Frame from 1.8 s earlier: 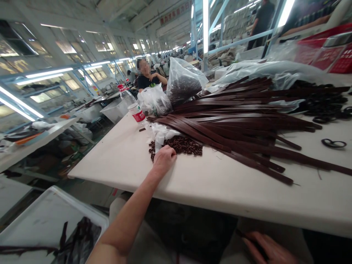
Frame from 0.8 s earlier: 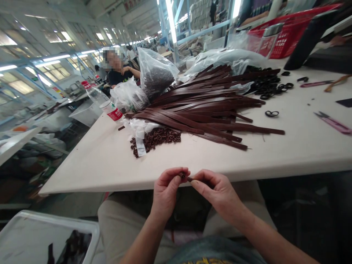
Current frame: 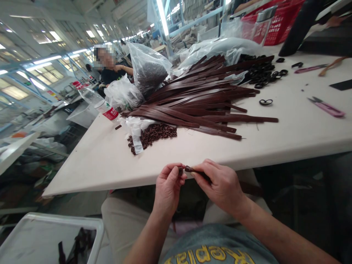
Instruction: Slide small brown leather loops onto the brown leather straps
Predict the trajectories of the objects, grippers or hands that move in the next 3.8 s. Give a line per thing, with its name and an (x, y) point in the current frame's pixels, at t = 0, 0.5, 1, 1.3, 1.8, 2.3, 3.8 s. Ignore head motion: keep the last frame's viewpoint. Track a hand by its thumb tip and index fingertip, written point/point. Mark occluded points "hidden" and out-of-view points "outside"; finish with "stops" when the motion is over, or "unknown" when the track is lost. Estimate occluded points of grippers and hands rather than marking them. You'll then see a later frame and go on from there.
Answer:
brown leather strap: (202, 175) (197, 184) (205, 182) (203, 183) (193, 183) (192, 188) (197, 193)
small brown leather loop: (183, 169) (185, 177) (188, 177) (187, 179) (181, 179) (195, 187) (188, 187)
left hand: (179, 168)/(179, 167) (185, 169)/(184, 171) (189, 182)/(187, 176) (189, 183)/(186, 181) (182, 181)/(180, 179) (195, 193)/(193, 187) (189, 191)/(189, 186)
right hand: (195, 171)/(193, 174) (193, 179)/(191, 181) (195, 180)/(194, 183) (193, 182)/(192, 186) (192, 186)/(198, 191) (194, 190)/(200, 200) (201, 201)/(201, 203)

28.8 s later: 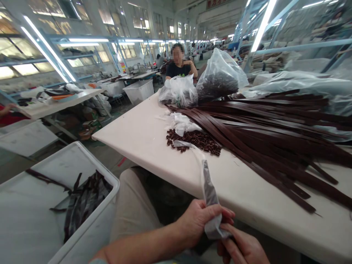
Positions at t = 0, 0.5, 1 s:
brown leather strap: (212, 199) (225, 197) (221, 233)
translucent plastic sleeve: (208, 183) (216, 172) (221, 235)
left hand: (219, 201)/(226, 208) (242, 216)/(252, 224) (229, 204)/(228, 200)

